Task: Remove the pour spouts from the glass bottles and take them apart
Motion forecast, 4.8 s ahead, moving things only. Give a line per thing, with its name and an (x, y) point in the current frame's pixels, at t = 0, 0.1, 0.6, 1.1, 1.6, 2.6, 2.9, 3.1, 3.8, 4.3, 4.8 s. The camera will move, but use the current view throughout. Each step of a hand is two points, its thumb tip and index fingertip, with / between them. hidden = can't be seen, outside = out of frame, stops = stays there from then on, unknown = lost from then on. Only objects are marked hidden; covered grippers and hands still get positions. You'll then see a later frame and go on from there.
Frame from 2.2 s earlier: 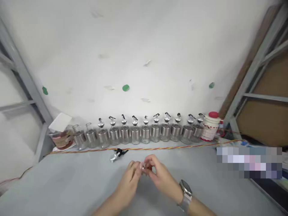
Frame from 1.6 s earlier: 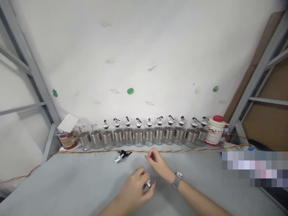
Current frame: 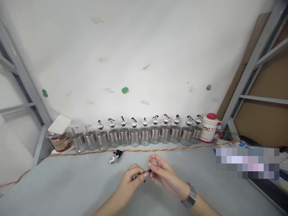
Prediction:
silver pour spout with black stopper: (136, 177) (135, 176) (137, 173) (139, 169) (141, 175) stops
left hand: (147, 173)/(146, 182) (146, 172)/(145, 181) (143, 169)/(143, 178) (147, 181)/(143, 163) (142, 179)/(145, 171) (141, 175)/(145, 178) (141, 177)/(145, 176) (141, 178)/(145, 176) (141, 178)/(145, 176) (141, 173)/(143, 177) (141, 172)/(143, 177)
right hand: (151, 164)/(151, 162) (151, 164)/(150, 164) (148, 171)/(149, 177) (152, 169)/(154, 174) (151, 167)/(153, 174) (149, 170)/(151, 178) (151, 169)/(154, 179) (150, 170)/(152, 179) (149, 170)/(151, 179) (148, 168)/(151, 171) (148, 168)/(149, 180)

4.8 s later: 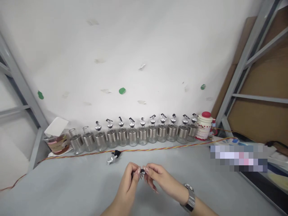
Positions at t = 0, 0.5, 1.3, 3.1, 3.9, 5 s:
silver pour spout with black stopper: (140, 174) (140, 174) (137, 173) (151, 163) (145, 153) (144, 159)
black spout lever: (143, 171) (143, 172) (141, 166) (154, 154) (143, 145) (144, 152)
glass bottle with steel sleeve: (89, 140) (89, 140) (89, 140) hidden (144, 175) (145, 180)
left hand: (139, 170)/(141, 176) (139, 169)/(140, 177) (136, 161)/(138, 167) unknown
right hand: (145, 166)/(147, 178) (146, 169)/(147, 177) (145, 161)/(146, 173) (154, 153)/(154, 163) (148, 142)/(150, 151) (146, 154)/(150, 158)

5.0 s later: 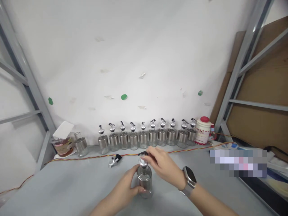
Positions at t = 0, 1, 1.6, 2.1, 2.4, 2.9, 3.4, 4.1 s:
silver pour spout with black stopper: (143, 161) (140, 162) (135, 155) (87, 135) (86, 134) (92, 132) stops
black spout lever: (143, 154) (140, 155) (135, 149) (85, 130) (85, 130) (91, 127) (89, 127) (89, 127)
glass bottle with steel sleeve: (144, 181) (142, 182) (136, 173) (89, 146) (89, 145) (93, 144) stops
silver pour spout body: (113, 162) (113, 162) (113, 162) (113, 162) (106, 160) (95, 158) (84, 156) hidden
left hand: (143, 190)/(142, 164) (136, 167)/(139, 160) (140, 178)/(133, 157) (97, 146)/(84, 144) (97, 145)/(86, 143) (94, 148)/(89, 144) (90, 153)/(87, 153) (108, 151)/(110, 148)
right hand: (145, 157)/(149, 161) (148, 167)/(138, 158) (176, 189)/(162, 168) (178, 184)/(168, 173) (178, 184)/(168, 177) (177, 184)/(169, 179) (178, 185)/(169, 180) (179, 190)/(169, 183)

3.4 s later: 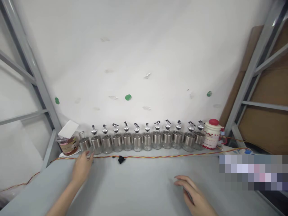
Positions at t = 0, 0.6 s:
left hand: (94, 153)/(91, 152) (112, 152)/(113, 149)
right hand: (185, 191)/(175, 186) (186, 197)/(175, 189)

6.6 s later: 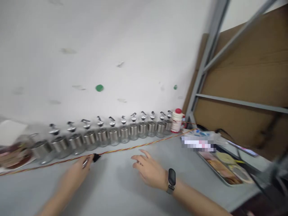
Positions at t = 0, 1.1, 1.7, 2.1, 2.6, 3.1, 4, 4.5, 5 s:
silver pour spout body: hidden hidden hidden (112, 162) (114, 167) (112, 167) (117, 168) hidden hidden
black rubber stopper: (96, 157) (111, 155) (124, 153) (122, 163) (117, 168) (115, 167) (116, 173) (118, 175) (116, 170)
right hand: (142, 168)/(134, 168) (112, 158)/(108, 155) (128, 156)/(122, 152) (122, 169)/(121, 159) (122, 175)/(119, 164) (122, 182)/(124, 156) (123, 169)/(125, 181) (127, 162)/(124, 175) (127, 164)/(125, 176)

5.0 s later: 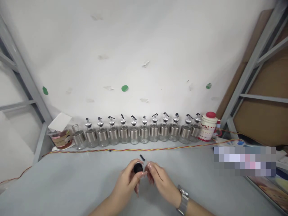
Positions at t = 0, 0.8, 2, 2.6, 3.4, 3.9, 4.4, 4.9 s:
silver pour spout body: hidden hidden hidden hidden (141, 178) (144, 172) (146, 178) (145, 178)
black rubber stopper: (138, 168) (132, 161) (141, 166) (139, 166) (141, 173) (142, 165) (142, 169) (143, 170)
left hand: (143, 171)/(142, 165) (135, 160)/(138, 160) (140, 163)/(143, 165) (138, 162)/(142, 165) (137, 164)/(137, 159) (140, 173)/(140, 173) (140, 177)/(140, 184) (141, 176)/(140, 181)
right hand: (150, 164)/(148, 177) (146, 170)/(146, 174) (148, 163)/(146, 168) (144, 169)/(141, 162) (144, 180)/(138, 170) (147, 167)/(146, 175) (147, 173)/(146, 178) (147, 172)/(149, 180)

